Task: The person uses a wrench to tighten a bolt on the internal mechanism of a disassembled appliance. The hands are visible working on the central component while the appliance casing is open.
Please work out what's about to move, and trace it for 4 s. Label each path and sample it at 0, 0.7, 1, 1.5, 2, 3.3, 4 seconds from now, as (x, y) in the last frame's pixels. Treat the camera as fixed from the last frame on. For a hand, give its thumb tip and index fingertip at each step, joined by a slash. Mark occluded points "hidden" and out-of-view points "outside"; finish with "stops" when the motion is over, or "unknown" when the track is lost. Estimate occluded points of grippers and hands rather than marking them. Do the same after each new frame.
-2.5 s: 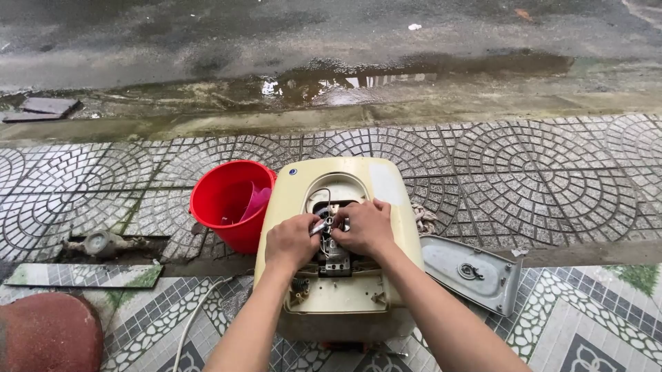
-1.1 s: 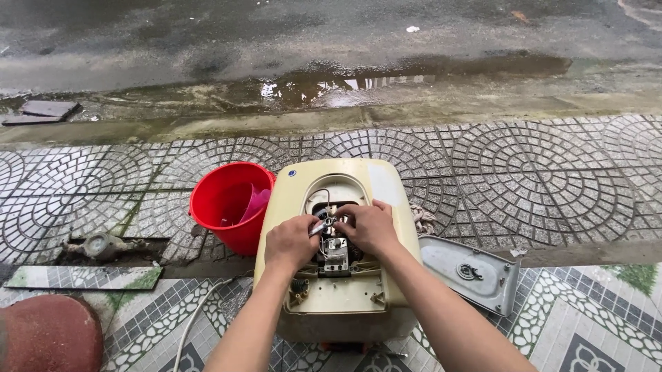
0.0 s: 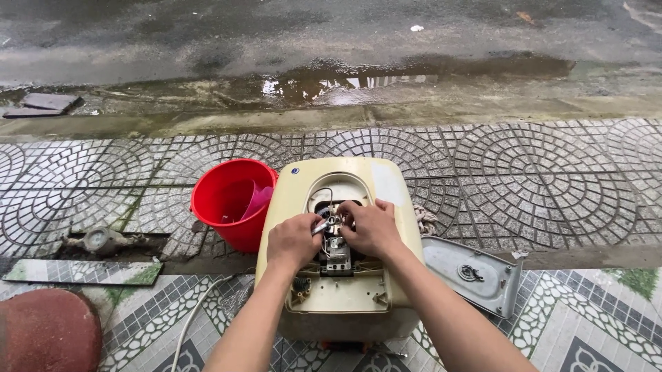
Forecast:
right hand: (343, 229)/(338, 215) (341, 229)/(335, 209) (342, 230)/(336, 211) (342, 229)/(341, 218) (342, 229)/(341, 218) (334, 237)/(338, 233) (335, 235)/(340, 233)

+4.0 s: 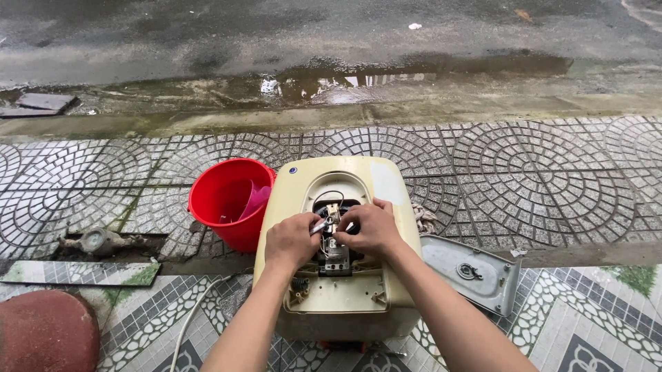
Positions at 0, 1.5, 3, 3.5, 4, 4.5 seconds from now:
right hand: (333, 235)/(338, 233) (332, 245)/(330, 236) (340, 219)/(340, 221) (336, 218)/(342, 228) (339, 232)/(336, 227) (335, 243)/(335, 236)

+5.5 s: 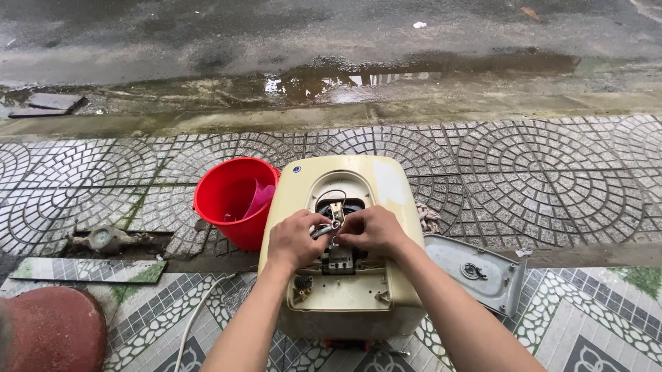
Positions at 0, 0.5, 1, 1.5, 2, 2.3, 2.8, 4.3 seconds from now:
right hand: (339, 240)/(341, 234) (337, 239)/(339, 235) (342, 240)/(342, 236) (341, 240)/(340, 235) (343, 237)/(341, 232) (344, 235)/(342, 232) (340, 236)/(340, 230) (336, 258)/(345, 238)

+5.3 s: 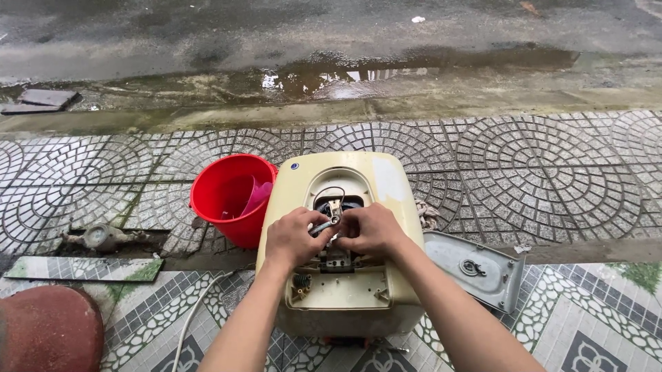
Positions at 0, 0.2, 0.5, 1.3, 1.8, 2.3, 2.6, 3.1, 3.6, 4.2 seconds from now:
left hand: (333, 230)/(329, 223) (332, 231)/(329, 223) (333, 229)/(329, 222) (331, 225)/(328, 222) (327, 221)/(327, 214) (317, 220)/(318, 216) (315, 220)/(315, 218) (317, 221)/(316, 219) (319, 225)/(322, 220) (321, 226)/(323, 221)
right hand: (337, 243)/(342, 235) (337, 243)/(342, 235) (337, 240)/(341, 235) (338, 223)/(336, 224) (342, 209)/(351, 231) (333, 240)/(339, 233) (333, 240)/(334, 234) (342, 239)/(338, 232) (338, 238)/(343, 227) (332, 237)/(342, 228)

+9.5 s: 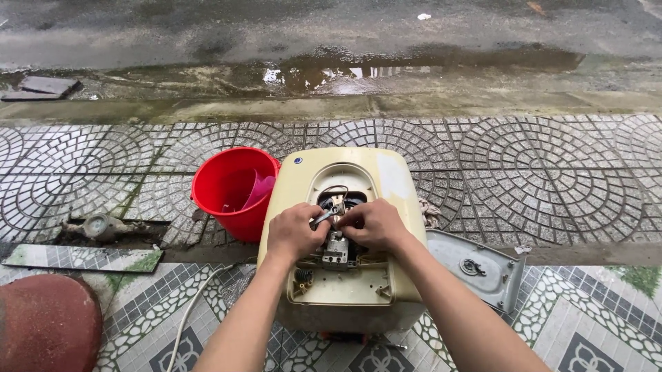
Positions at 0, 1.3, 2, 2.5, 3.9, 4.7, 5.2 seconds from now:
metal socket wrench: (321, 217) (321, 217) (322, 217) (322, 217) (318, 217) (283, 198) (286, 198)
left hand: (328, 223)/(324, 221) (327, 222)/(325, 221) (327, 222)/(326, 218) (328, 222)/(325, 219) (327, 220)/(324, 219) (262, 189)/(289, 195) (274, 187)/(288, 194)
right hand: (342, 228)/(337, 221) (343, 229)/(338, 223) (332, 246)/(329, 229) (335, 239)/(332, 230) (343, 234)/(342, 228) (362, 204)/(361, 203) (329, 210)/(338, 205)

